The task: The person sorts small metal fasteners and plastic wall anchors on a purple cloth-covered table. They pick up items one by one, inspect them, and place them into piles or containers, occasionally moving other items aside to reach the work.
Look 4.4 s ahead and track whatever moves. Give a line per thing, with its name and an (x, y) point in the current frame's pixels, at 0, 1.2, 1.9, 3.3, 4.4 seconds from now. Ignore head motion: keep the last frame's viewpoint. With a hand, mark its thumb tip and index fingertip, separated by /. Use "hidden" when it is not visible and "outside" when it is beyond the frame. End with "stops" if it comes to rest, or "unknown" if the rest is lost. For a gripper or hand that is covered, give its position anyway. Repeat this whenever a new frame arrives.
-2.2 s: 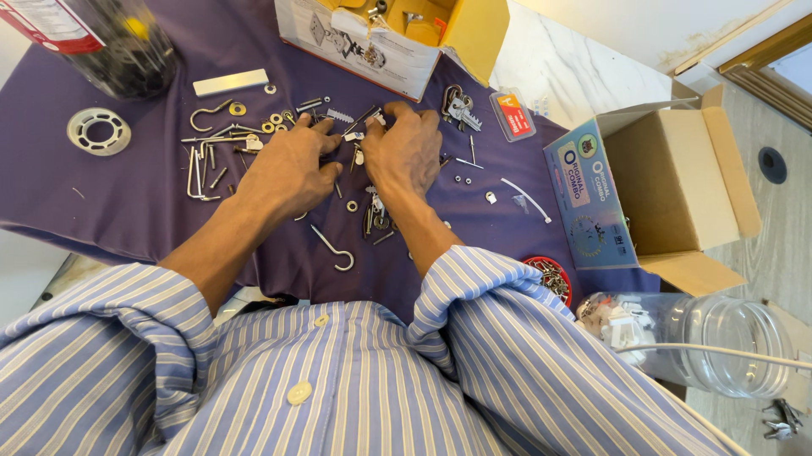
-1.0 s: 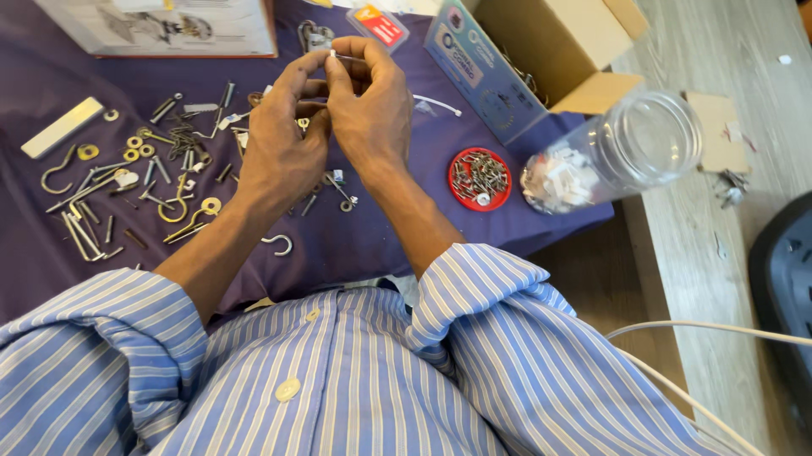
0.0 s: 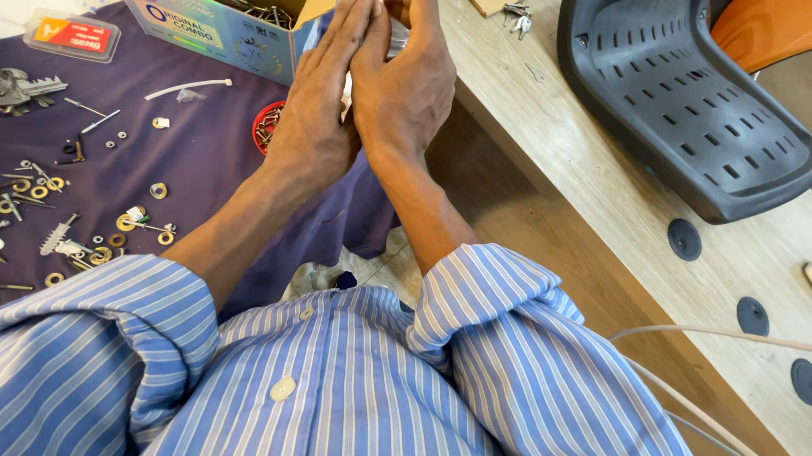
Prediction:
left hand: (372, 102)/(359, 8) outside outside (109, 131)/(105, 110) (376, 50)/outside
right hand: (378, 6)/outside outside outside (125, 133)/(129, 108) (405, 6)/(420, 2)

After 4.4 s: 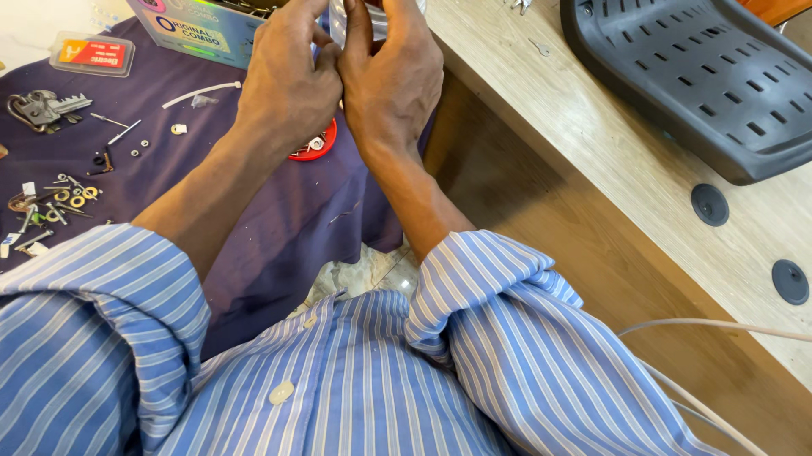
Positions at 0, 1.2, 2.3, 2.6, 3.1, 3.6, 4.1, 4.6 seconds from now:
left hand: (331, 51)/outside (47, 173)/(45, 126) outside outside outside outside outside (107, 42)/(112, 61)
right hand: (352, 1)/outside (160, 91)/(156, 72) outside outside outside outside outside (129, 61)/(146, 54)

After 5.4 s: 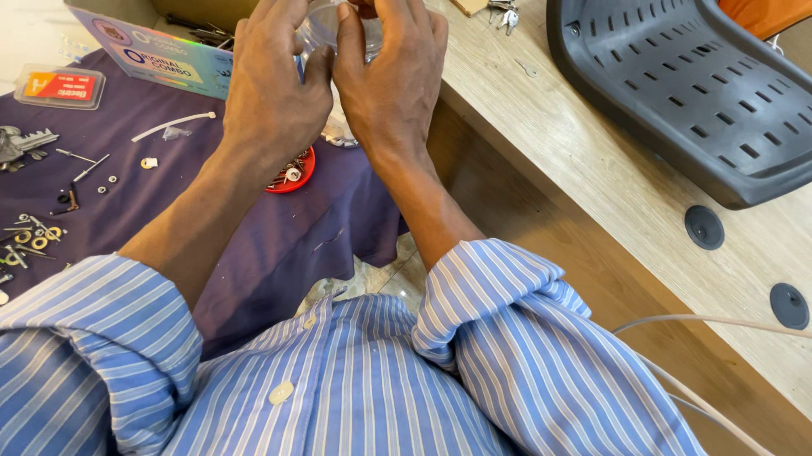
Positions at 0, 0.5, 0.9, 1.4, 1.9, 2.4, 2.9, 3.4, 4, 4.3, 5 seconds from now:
small white clip with nail: outside outside outside outside outside outside outside outside outside (2, 116) hidden
left hand: (327, 54)/(322, 6) (294, 88)/(284, 8) (157, 145)/(107, 62) outside outside outside outside outside outside outside (278, 75)/(296, 15)
right hand: (344, 5)/outside (306, 15)/outside (126, 75)/(134, 59) outside outside outside outside outside outside outside (298, 1)/(309, 10)

